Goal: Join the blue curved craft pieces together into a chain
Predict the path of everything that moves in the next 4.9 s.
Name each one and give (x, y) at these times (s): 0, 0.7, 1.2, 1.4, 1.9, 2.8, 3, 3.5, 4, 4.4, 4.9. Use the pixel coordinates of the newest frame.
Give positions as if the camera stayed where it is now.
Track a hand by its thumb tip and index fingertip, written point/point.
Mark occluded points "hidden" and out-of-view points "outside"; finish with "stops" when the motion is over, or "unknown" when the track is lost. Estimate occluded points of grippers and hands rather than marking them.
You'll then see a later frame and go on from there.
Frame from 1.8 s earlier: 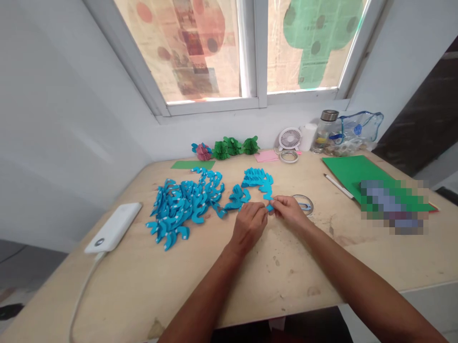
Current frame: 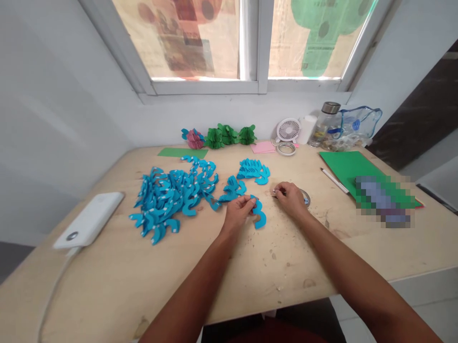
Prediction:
right hand: (277, 191)/(276, 194) (267, 196)/(266, 197) (263, 202)/(263, 204) (264, 201)/(263, 204) (264, 200)/(261, 202) (264, 200)/(262, 203) (263, 201)/(261, 203) (263, 201)/(261, 203) (262, 201)/(261, 205) (261, 201)/(259, 207) (262, 200)/(255, 200)

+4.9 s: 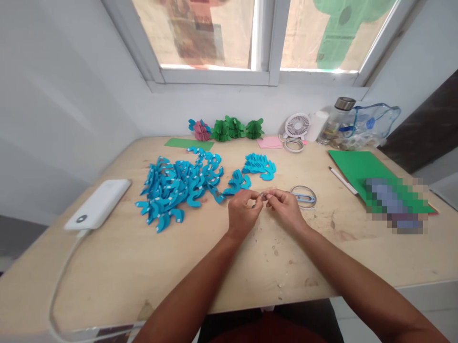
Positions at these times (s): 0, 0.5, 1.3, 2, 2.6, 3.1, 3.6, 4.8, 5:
blue curved paper piece: (263, 200) (259, 208) (261, 210) stops
left hand: (257, 199)/(261, 200) (261, 195)/(261, 197) (265, 197)/(265, 200) stops
right hand: (267, 196)/(261, 195) (269, 194)/(263, 197) (267, 194)/(267, 197) (268, 193)/(267, 198) stops

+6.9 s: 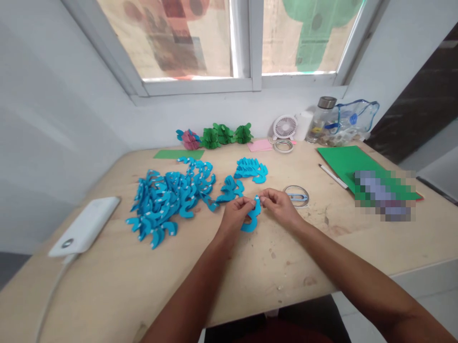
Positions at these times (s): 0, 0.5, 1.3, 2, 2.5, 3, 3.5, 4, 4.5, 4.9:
blue curved paper piece: (253, 215) (257, 215) (254, 213) (268, 213) stops
small thread snips: (294, 196) (294, 196) (285, 196) (305, 170) (326, 163) (327, 164) (305, 171) (307, 171) (302, 170) (293, 179)
thin roll of white tape: (296, 195) (296, 195) (296, 195) (296, 195) (298, 199) (282, 183) (275, 181) (282, 184) (272, 177) (275, 178)
left hand: (257, 202)/(254, 208) (261, 206)/(258, 210) (258, 204)/(252, 196) (263, 199)/(259, 194) (292, 209)/(295, 209) (287, 200)/(290, 198) (280, 196)/(282, 193) (275, 193)/(278, 182) (269, 189)/(271, 178) (271, 190)/(271, 180)
right hand: (260, 199)/(259, 203) (263, 196)/(263, 203) (290, 199)/(283, 193) (299, 175)/(299, 177) (313, 165)/(312, 167) (310, 167)/(307, 168) (293, 179)/(291, 179) (293, 179)/(294, 181) (305, 165)/(291, 176) (293, 175)/(282, 187)

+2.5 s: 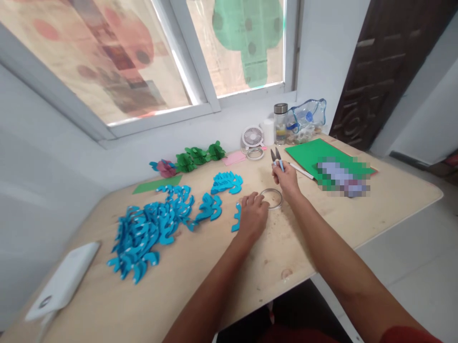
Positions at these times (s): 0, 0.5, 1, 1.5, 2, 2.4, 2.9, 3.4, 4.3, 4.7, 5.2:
small thread snips: (278, 161) (274, 162) (256, 173) (258, 172) (255, 173) (247, 182) (247, 182) (247, 179) (246, 184) stops
thin roll of white tape: (270, 198) (247, 187) (240, 187) (246, 189) (235, 185) (238, 185) (238, 187) (236, 187) (237, 194) stops
left hand: (266, 209)/(269, 208) (253, 202)/(256, 200) (245, 200)/(248, 197) (240, 198)/(242, 187) (233, 196)/(234, 186) (234, 197)/(235, 188) stops
right hand: (272, 165)/(273, 166) (265, 167)/(266, 168) (251, 182)/(254, 182) (250, 182)/(255, 184) (258, 167)/(253, 179) (249, 179)/(246, 191) (248, 181)/(248, 192) (247, 180)/(249, 190) (242, 188)/(245, 194) stops

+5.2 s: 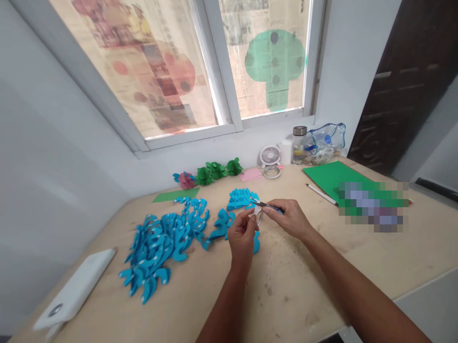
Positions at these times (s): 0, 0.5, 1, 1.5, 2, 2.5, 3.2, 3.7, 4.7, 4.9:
left hand: (256, 217)/(254, 210) (256, 217)/(255, 211) (255, 217)/(252, 208) (257, 217)/(256, 210) (258, 217)/(256, 210) (249, 214)/(248, 208) (248, 214)/(245, 207) (249, 214)/(247, 208) stops

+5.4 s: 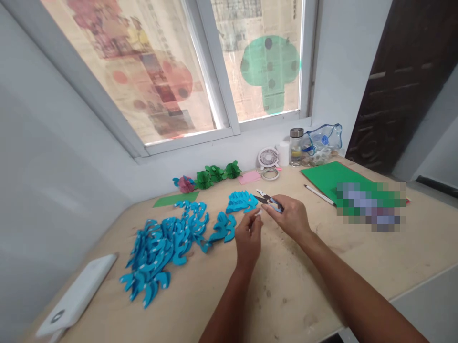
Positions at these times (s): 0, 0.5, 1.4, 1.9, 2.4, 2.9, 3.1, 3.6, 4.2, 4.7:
blue curved paper piece: (251, 244) (251, 244) (251, 244) (251, 244) (251, 244) (251, 244) (251, 244) (251, 244) (255, 241) (260, 246)
small thread snips: (270, 201) (271, 200) (253, 227) (254, 230) (254, 229) (256, 230) (258, 226) (275, 214) (278, 217) (272, 220)
thin roll of white tape: (258, 213) (284, 230) hidden hidden hidden hidden hidden (283, 227) stops
left hand: (260, 218)/(260, 210) (276, 226)/(279, 219) (235, 226)/(237, 223) (237, 227)/(238, 228) (240, 229)/(241, 229) (238, 231)/(242, 229) (232, 229)/(235, 227) (253, 246)/(252, 224) (254, 242)/(247, 219) (263, 245)/(255, 220)
right hand: (265, 204)/(269, 205) (268, 204)/(271, 200) (251, 234)/(253, 225) (252, 235)/(256, 229) (253, 236)/(257, 230) (254, 236)/(258, 230) (257, 232)/(261, 226) (271, 218)/(279, 217) (275, 222)/(282, 221) (269, 212)/(268, 214)

